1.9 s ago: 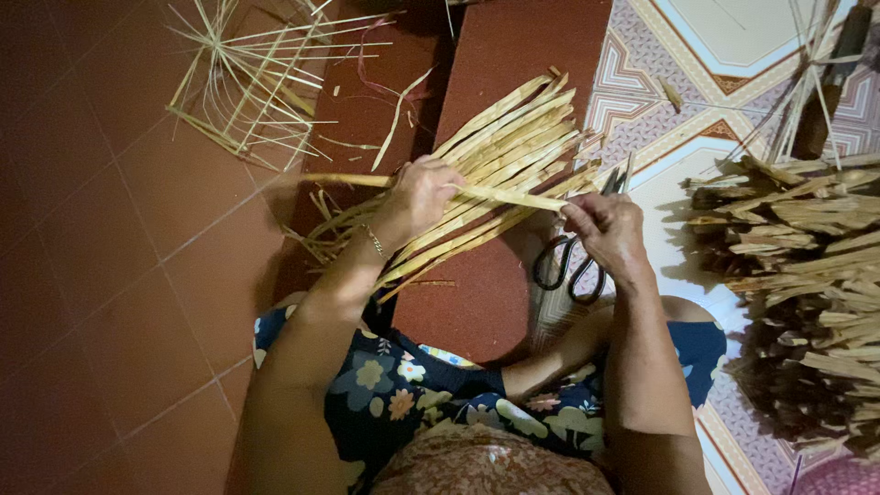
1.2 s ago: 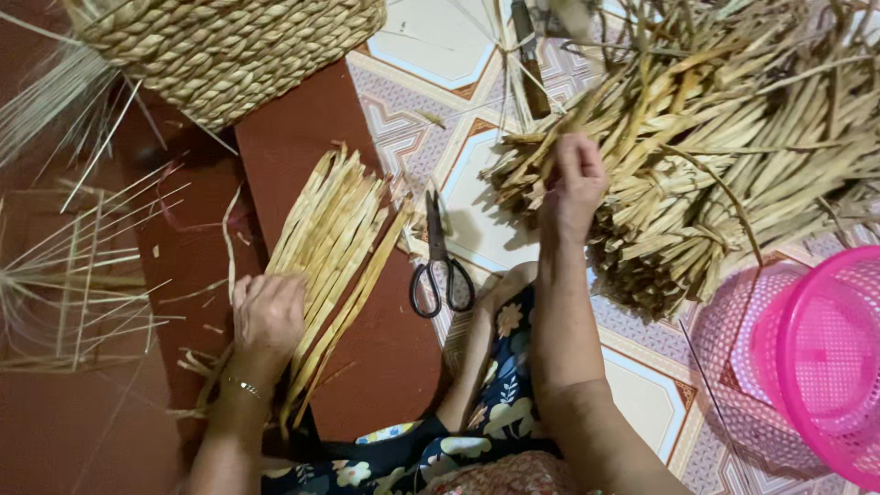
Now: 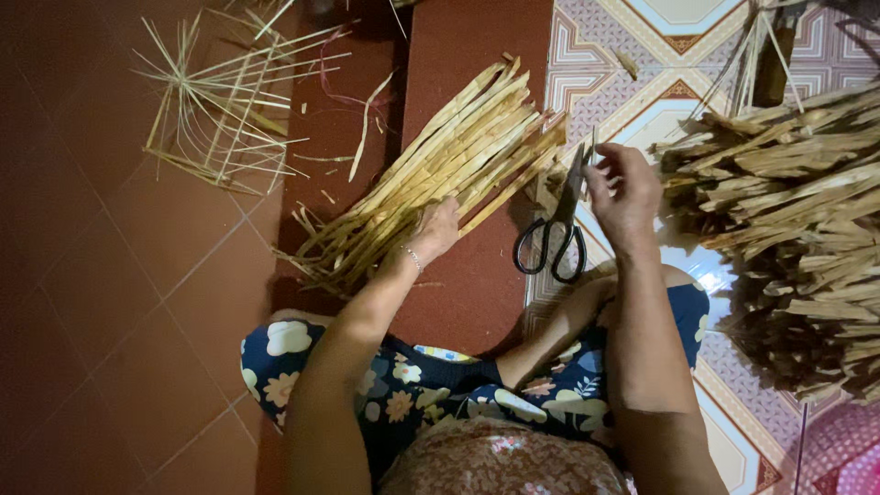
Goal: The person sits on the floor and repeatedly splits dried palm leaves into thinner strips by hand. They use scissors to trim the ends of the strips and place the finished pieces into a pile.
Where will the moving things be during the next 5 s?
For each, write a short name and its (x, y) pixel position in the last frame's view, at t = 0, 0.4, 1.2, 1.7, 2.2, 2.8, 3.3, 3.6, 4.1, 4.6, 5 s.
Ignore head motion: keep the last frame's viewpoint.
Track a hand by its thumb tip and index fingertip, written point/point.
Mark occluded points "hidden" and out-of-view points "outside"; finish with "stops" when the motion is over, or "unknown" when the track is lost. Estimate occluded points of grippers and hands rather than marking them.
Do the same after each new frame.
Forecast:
wide yellow dried leaf strip: (454, 213) (461, 208) (457, 206) (458, 197) (466, 198) (469, 205) (469, 201) (485, 217) (500, 222) (493, 219) (444, 174)
left hand: (451, 216)/(454, 217) (467, 209)/(476, 201) (461, 208)/(459, 217) (451, 192)/(453, 185) (447, 202)/(463, 184) (464, 212)/(470, 204) (455, 200)/(461, 188) (481, 220)/(482, 223) (501, 234)/(498, 207) (486, 211)/(486, 210) (416, 184)/(423, 165)
right hand: (586, 167)/(598, 148) (529, 198)/(523, 171) (543, 192)/(535, 189) (518, 206)/(518, 209) (521, 212)/(515, 218) (513, 203)/(508, 187) (510, 211)/(504, 206) (511, 203)/(511, 201) (506, 209)/(502, 201) (497, 215)/(491, 209) (545, 201)/(538, 190)

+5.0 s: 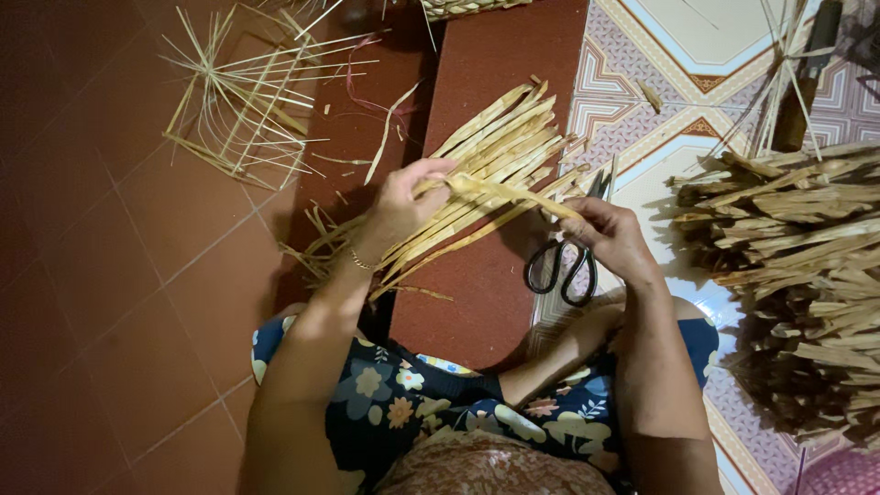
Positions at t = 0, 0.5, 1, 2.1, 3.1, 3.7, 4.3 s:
wide yellow dried leaf strip: (467, 184) (462, 177) (493, 201) (492, 204) (509, 224) (516, 233) (512, 231)
left hand: (439, 191)/(449, 173) (420, 166)/(420, 167) (485, 224)/(497, 176) (467, 201)/(481, 189) (495, 232)/(499, 235) (515, 244)/(516, 220) (503, 227)/(497, 232)
right hand: (564, 220)/(558, 209) (562, 219)/(554, 227) (539, 234)/(527, 222) (525, 228)/(532, 237) (531, 220)/(527, 216) (523, 235)/(521, 217) (513, 242)/(518, 231)

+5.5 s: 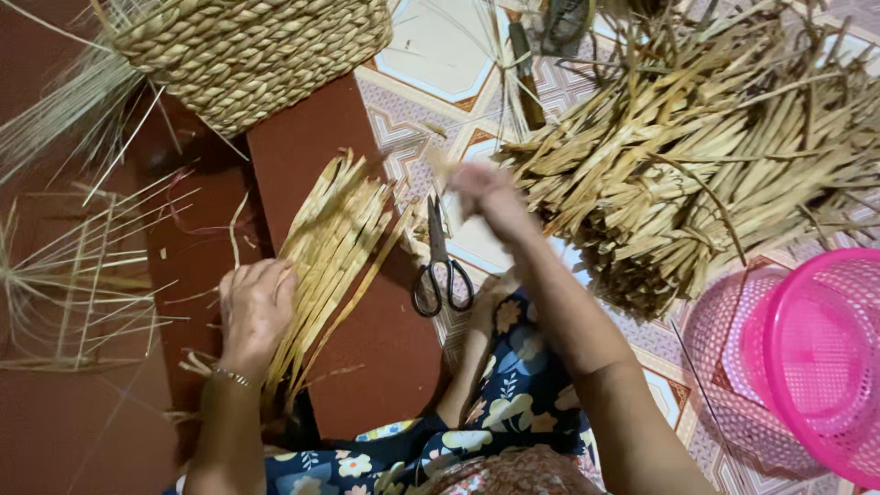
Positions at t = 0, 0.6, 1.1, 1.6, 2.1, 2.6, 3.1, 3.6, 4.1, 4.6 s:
wide yellow dried leaf strip: (443, 168) (607, 117) (656, 63) (720, 47) hidden hidden hidden hidden hidden hidden
narrow orange dried leaf strip: (357, 292) (357, 292) (357, 292) (357, 292) (357, 292) (359, 287) (318, 267) (300, 267) (336, 274) (402, 203)
left hand: (290, 278)/(287, 265) (321, 293)/(323, 284) (329, 292)/(333, 281) (335, 295)/(343, 274) (318, 294)/(329, 281) (333, 309)/(335, 301) (297, 270)/(294, 261) (278, 268)/(277, 268) (318, 278)/(316, 279) (305, 283)/(304, 262)
right hand: (460, 183)/(451, 185) (572, 181)/(600, 160) (668, 60)/(656, 41) (697, 34)/outside (562, 159)/(587, 130) (412, 197)/(414, 193) (375, 255)/(360, 225) (376, 245)/(381, 244) (364, 261)/(373, 262) (421, 208)/(423, 204)

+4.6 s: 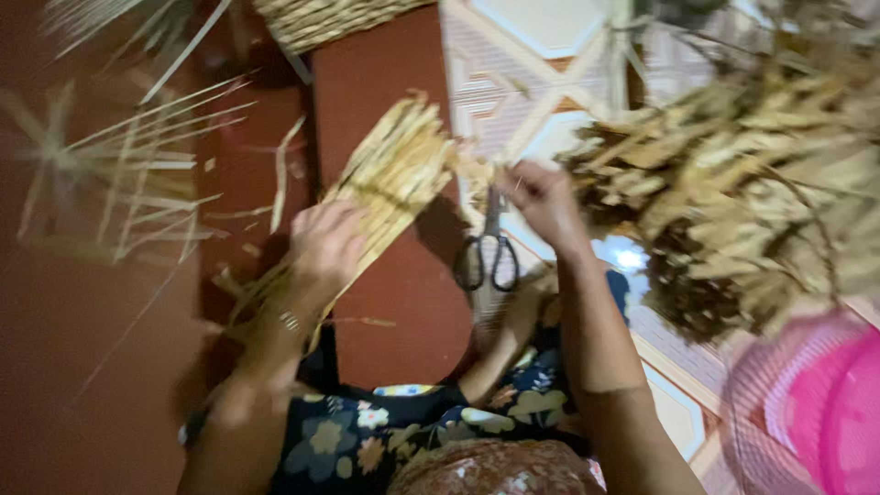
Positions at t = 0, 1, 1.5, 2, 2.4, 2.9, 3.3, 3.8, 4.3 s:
long tan dried leaf strip: hidden hidden (368, 232) (400, 221) (415, 216) (397, 236) (395, 243) (393, 258) (393, 258)
brown-tipped dried leaf strip: hidden hidden hidden hidden hidden hidden (368, 230) (399, 216) (415, 231)
left hand: (361, 235)/(365, 213) (363, 246)/(368, 237) (364, 250)/(361, 237) (393, 243)/(402, 243) (398, 244)/(398, 245) (377, 241)/(368, 261) (356, 243)/(358, 229) (396, 231)/(398, 227) (396, 252)/(395, 239)
right hand: (499, 185)/(502, 181) (706, 169)/(710, 172) (571, 156)/(574, 167) (484, 157)/(476, 156) (530, 141)/(531, 155) (507, 152)/(505, 162) (505, 154)/(507, 157) (462, 174)/(451, 197) (485, 161)/(487, 171)

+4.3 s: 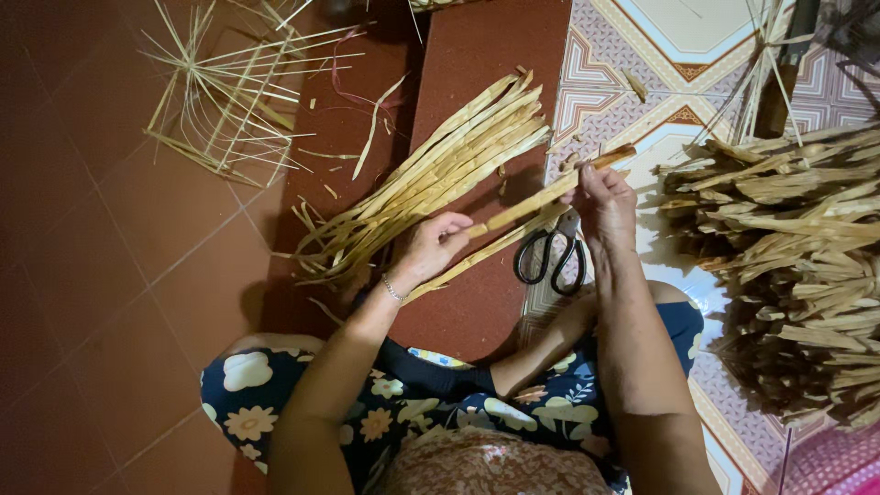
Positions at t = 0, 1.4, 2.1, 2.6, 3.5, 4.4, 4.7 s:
brown-tipped dried leaf strip: (495, 221) (476, 236) (475, 241) (475, 241) hidden hidden hidden
cream dried leaf strip: hidden (441, 197) (479, 204) (466, 203) (481, 235) hidden hidden
golden dried leaf strip: hidden hidden hidden hidden (440, 185) (481, 207) (479, 198)
left hand: (470, 236)/(471, 224) (441, 207)/(439, 201) (469, 208)/(474, 192) (449, 199)/(453, 194) (441, 191)/(438, 191) (470, 220)/(474, 206) (464, 208)/(468, 210)
right hand: (587, 167)/(586, 178) (527, 224)/(519, 217) (529, 200)/(517, 158) (518, 217)/(517, 212) (532, 218)/(524, 208) (544, 180)/(534, 162) (543, 189)/(539, 178)

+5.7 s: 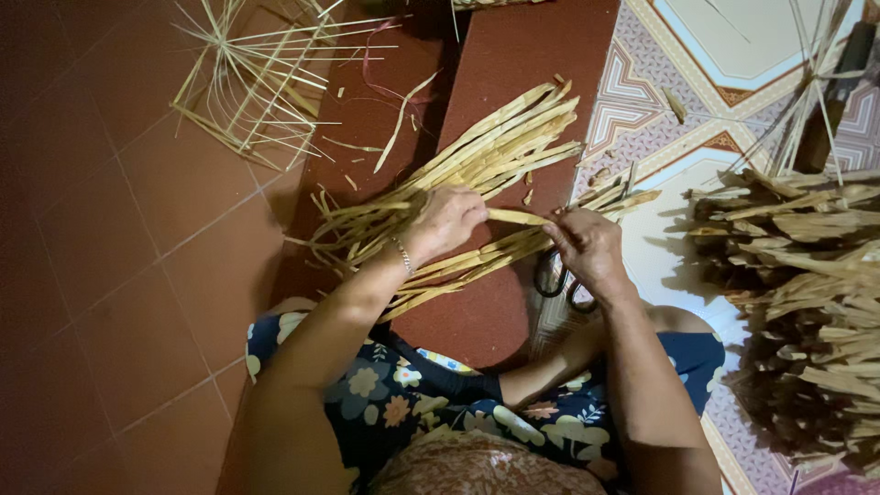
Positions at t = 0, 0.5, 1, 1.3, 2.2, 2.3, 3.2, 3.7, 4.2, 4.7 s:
golden dried leaf strip: (500, 214) (509, 240) (500, 246) hidden hidden hidden hidden hidden hidden hidden
broad yellow dried leaf strip: hidden (481, 160) (513, 171) (531, 205) (516, 206) (511, 199) (514, 209) (520, 217) (523, 216) (537, 230)
left hand: (488, 208)/(478, 219) (485, 170)/(480, 166) (499, 174)/(501, 176) (522, 207)/(522, 204) (494, 201)/(507, 197) (493, 200)/(501, 190) (481, 208)/(504, 190) (504, 220)/(504, 225) (505, 215)/(504, 216) (534, 238)/(539, 213)
right hand: (546, 224)/(558, 227) (551, 238)/(548, 212) (578, 197)/(578, 190) (611, 199)/(607, 187) (563, 232)/(574, 191) (553, 234)/(557, 203) (542, 240)/(537, 228) (551, 218)/(548, 205) (547, 218)/(545, 220) (546, 233)/(547, 222)

